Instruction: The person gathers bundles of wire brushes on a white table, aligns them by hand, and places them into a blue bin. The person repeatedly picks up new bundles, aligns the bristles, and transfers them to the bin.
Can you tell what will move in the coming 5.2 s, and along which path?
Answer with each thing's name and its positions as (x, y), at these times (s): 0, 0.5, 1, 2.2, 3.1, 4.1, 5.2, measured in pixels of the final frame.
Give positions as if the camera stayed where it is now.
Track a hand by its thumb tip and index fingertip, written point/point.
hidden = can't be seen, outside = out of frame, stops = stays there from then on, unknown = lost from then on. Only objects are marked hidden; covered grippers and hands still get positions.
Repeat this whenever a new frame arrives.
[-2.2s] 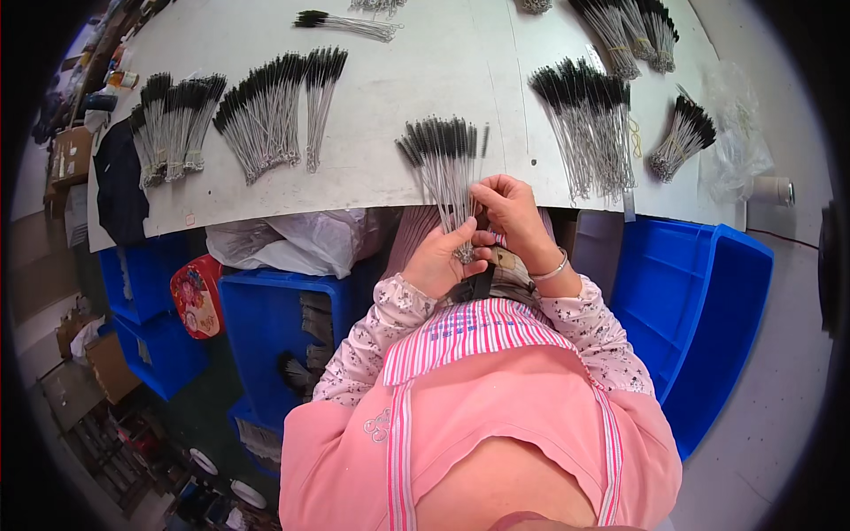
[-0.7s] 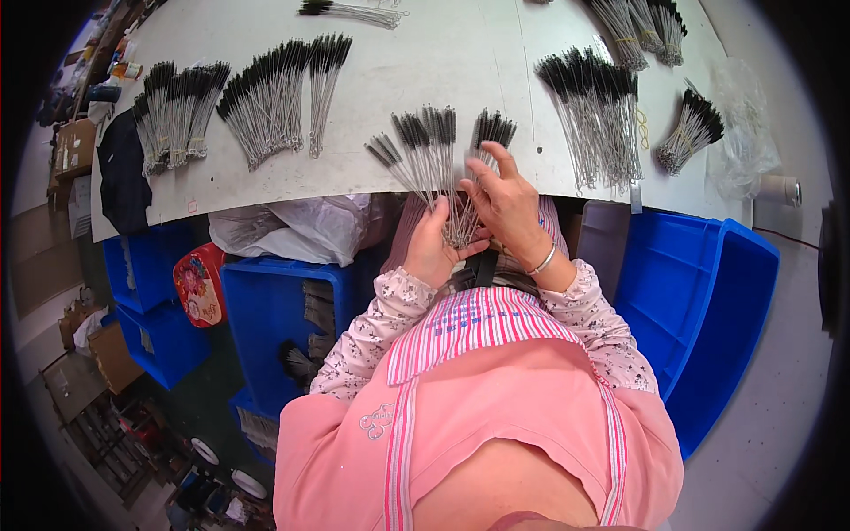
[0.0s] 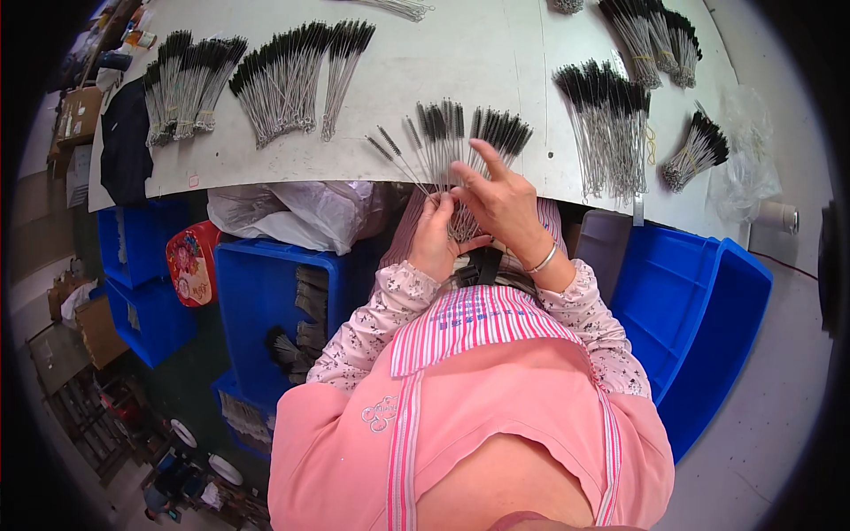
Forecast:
bundle of black-bristled wire brushes: (454, 159) (453, 157) (456, 162) (464, 169) (466, 169) (466, 170) (477, 139)
left hand: (445, 193)/(459, 194) (448, 195)/(456, 194) (461, 198)/(466, 196) (482, 220)/(481, 205) (470, 209)/(474, 206) (470, 208)/(474, 204) (496, 218)/(488, 190)
right hand: (464, 186)/(470, 172) (465, 181)/(471, 168) (466, 181)/(473, 170) (493, 190)/(486, 206) (484, 198)/(480, 205) (480, 198)/(476, 201) (472, 143)/(491, 118)

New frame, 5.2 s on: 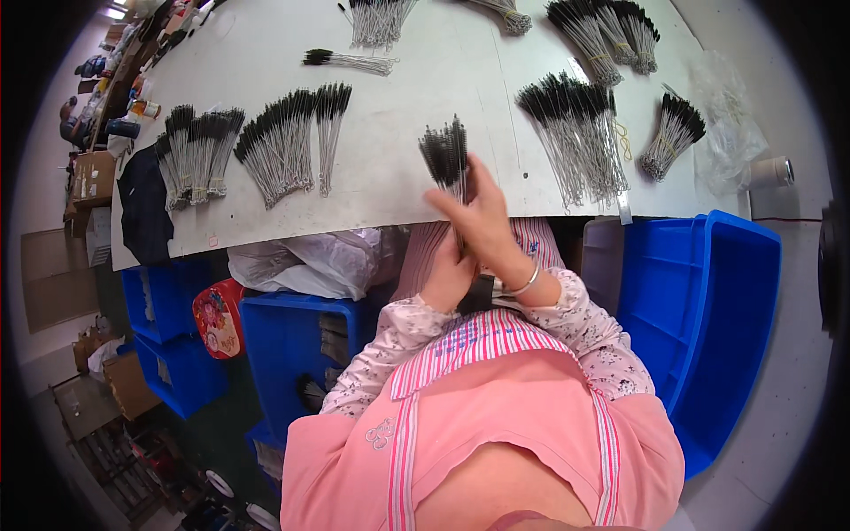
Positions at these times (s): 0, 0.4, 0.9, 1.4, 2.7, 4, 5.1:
bundle of black-bristled wire brushes: (452, 175) (480, 245) (455, 221) (449, 214) stops
left hand: (484, 245)/(475, 220) (499, 314)/(514, 289) (483, 278)/(494, 252) (460, 243)/(470, 240) (444, 241)/(448, 240) (445, 243)/(446, 239) (463, 248)/(464, 235)
right hand: (443, 180)/(460, 154) (469, 142)/(434, 172) (536, 108)/(499, 95) (458, 208)/(463, 217) (453, 221)/(453, 230) (458, 220)/(457, 221) (470, 217)/(464, 230)

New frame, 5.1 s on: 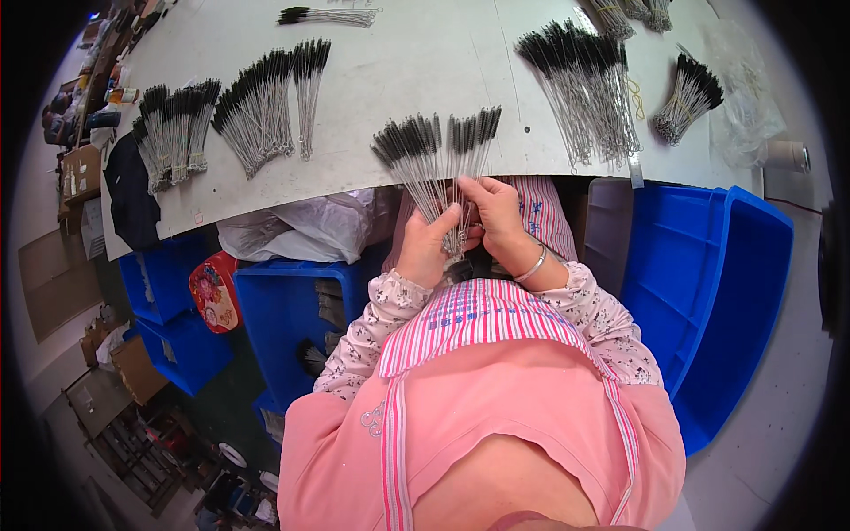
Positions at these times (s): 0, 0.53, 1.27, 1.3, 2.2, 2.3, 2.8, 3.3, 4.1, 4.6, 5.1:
bundle of black-bristled wire brushes: (440, 170) (440, 170) (443, 165) (444, 165) (501, 111) (486, 90) (367, 153) (535, 98) (541, 154) (539, 168) (535, 139)
left hand: (457, 209)/(459, 194) (460, 211)/(462, 194) (452, 208)/(463, 201) (452, 208)/(463, 201) (448, 208)/(471, 205) (449, 208)/(469, 205) (385, 130)/(416, 132) outside outside outside outside
right hand: (464, 175)/(459, 189) (473, 175)/(464, 189) (454, 183)/(451, 190) (455, 182)/(452, 190) (457, 110)/(452, 107) (456, 105)/(450, 108) (409, 192)/(406, 170) (509, 138)/(503, 131) (505, 178)/(498, 161) (502, 192)/(499, 175) (497, 169)/(494, 153)

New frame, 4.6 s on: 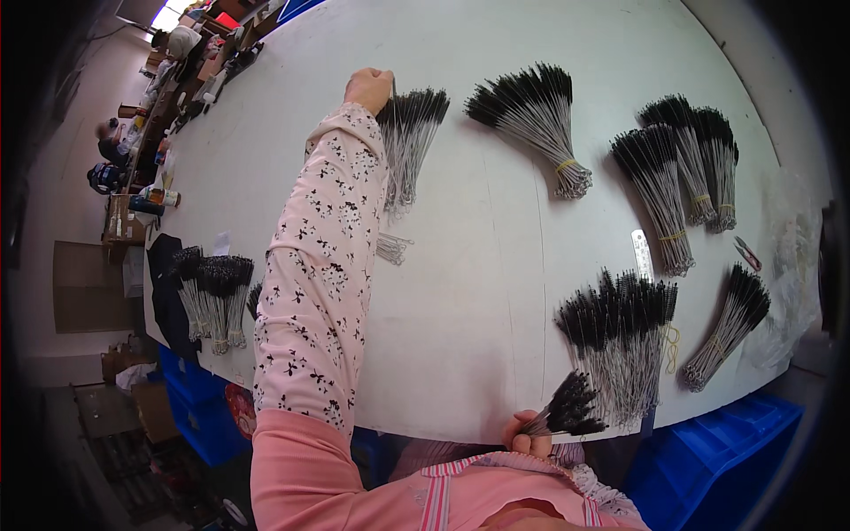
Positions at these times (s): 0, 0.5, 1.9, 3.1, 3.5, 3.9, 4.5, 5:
bundle of black-bristled wire brushes: (558, 412) (558, 395) (540, 435) (419, 120) (420, 140) (420, 140) hidden hidden
small bundle of black-bristled wire brushes: (389, 247) (389, 247) (389, 247) (389, 247) (341, 227) (361, 225) (457, 431) (463, 494)
left hand: (388, 74)/(381, 81) (348, 67)/(354, 68) (518, 430)/(520, 432) (398, 430)/(400, 422) (378, 420)/(381, 413) (390, 427)/(396, 419) (467, 414)/(481, 414) (479, 498)/(496, 477)
right hand: (517, 439)/(519, 417) (515, 425)/(515, 408) (539, 449)/(512, 464) (392, 133)/(418, 118) (373, 226)/(382, 208) (398, 239)/(410, 235) (478, 446)/(472, 460) (466, 470)/(443, 443)

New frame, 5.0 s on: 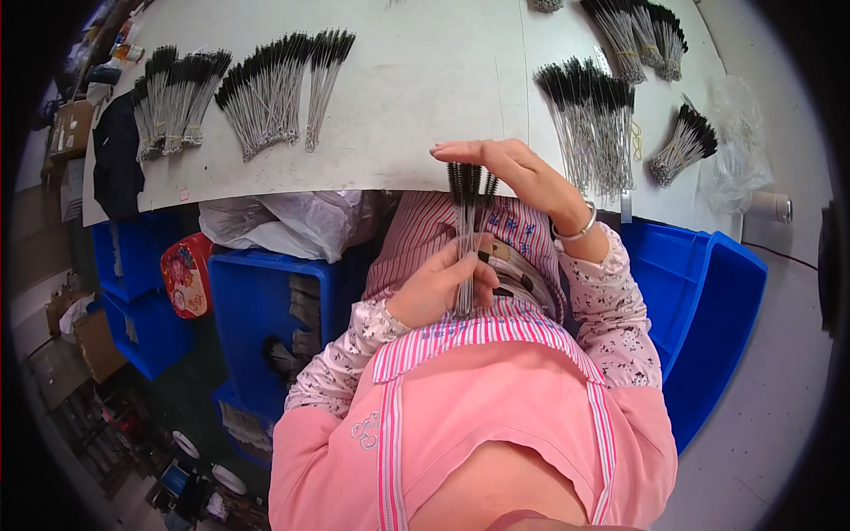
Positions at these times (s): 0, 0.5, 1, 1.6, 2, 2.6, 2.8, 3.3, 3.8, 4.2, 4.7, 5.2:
small bundle of black-bristled wire brushes: (466, 228) (455, 197) (453, 191) (447, 187) (449, 183) (451, 180) (451, 179) (459, 176) (454, 170) (452, 85) outside outside
left hand: (477, 256)/(489, 238) (452, 206)/(471, 210) (445, 200)/(470, 204) (427, 203)/(445, 205) (427, 203)/(449, 204) (438, 207)/(437, 209) (438, 204)/(434, 209) (447, 210)/(443, 204) (449, 212)/(458, 213) (428, 201)/(437, 197) (298, 134)/(265, 128) (281, 102)/(231, 120)
right hand: (485, 146)/(444, 152) (461, 191)/(460, 207) (461, 186)/(460, 195) (454, 187)/(448, 201) (456, 182)/(446, 197) (469, 182)/(451, 194) (475, 182)/(451, 192) (471, 186)/(460, 194) (458, 192)/(449, 211) (443, 102)/(439, 108) outside (347, 42)/(360, 56)

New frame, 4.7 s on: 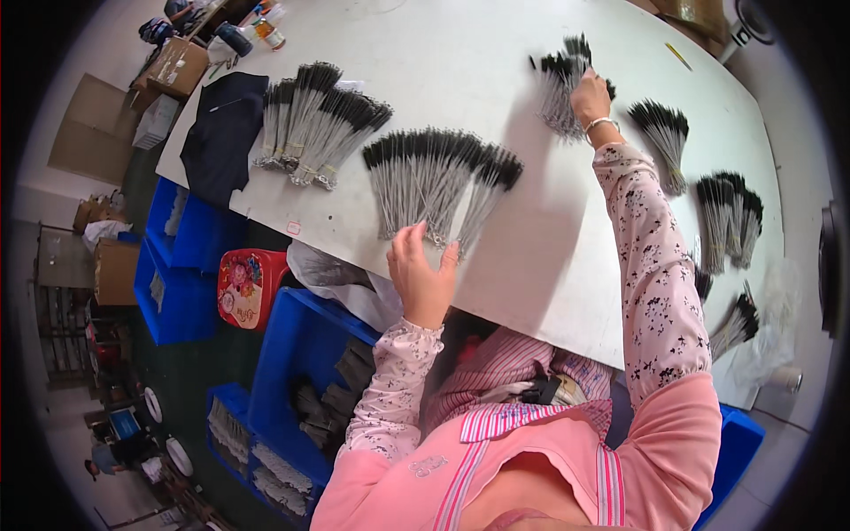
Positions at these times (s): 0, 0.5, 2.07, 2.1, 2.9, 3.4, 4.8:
small bundle of black-bristled wire brushes: (580, 69) (568, 88) stops
thick bundle of black-bristled wire brushes: (466, 196) (466, 196) (453, 170) (452, 169) (471, 161) (570, 233) (591, 340)
left hand: (451, 246)/(420, 223) (434, 196)/(373, 184) (416, 185)/(372, 169) (417, 186)/(372, 169) (430, 195)/(386, 168) (431, 196)/(376, 175) (662, 346)/(666, 327)
right hand: (582, 85)/(586, 82) (516, 170)/(518, 186) (431, 197)/(442, 196) (434, 197)/(445, 196) (450, 188)/(458, 181) (548, 235)/(544, 223) (634, 356)/(636, 333)

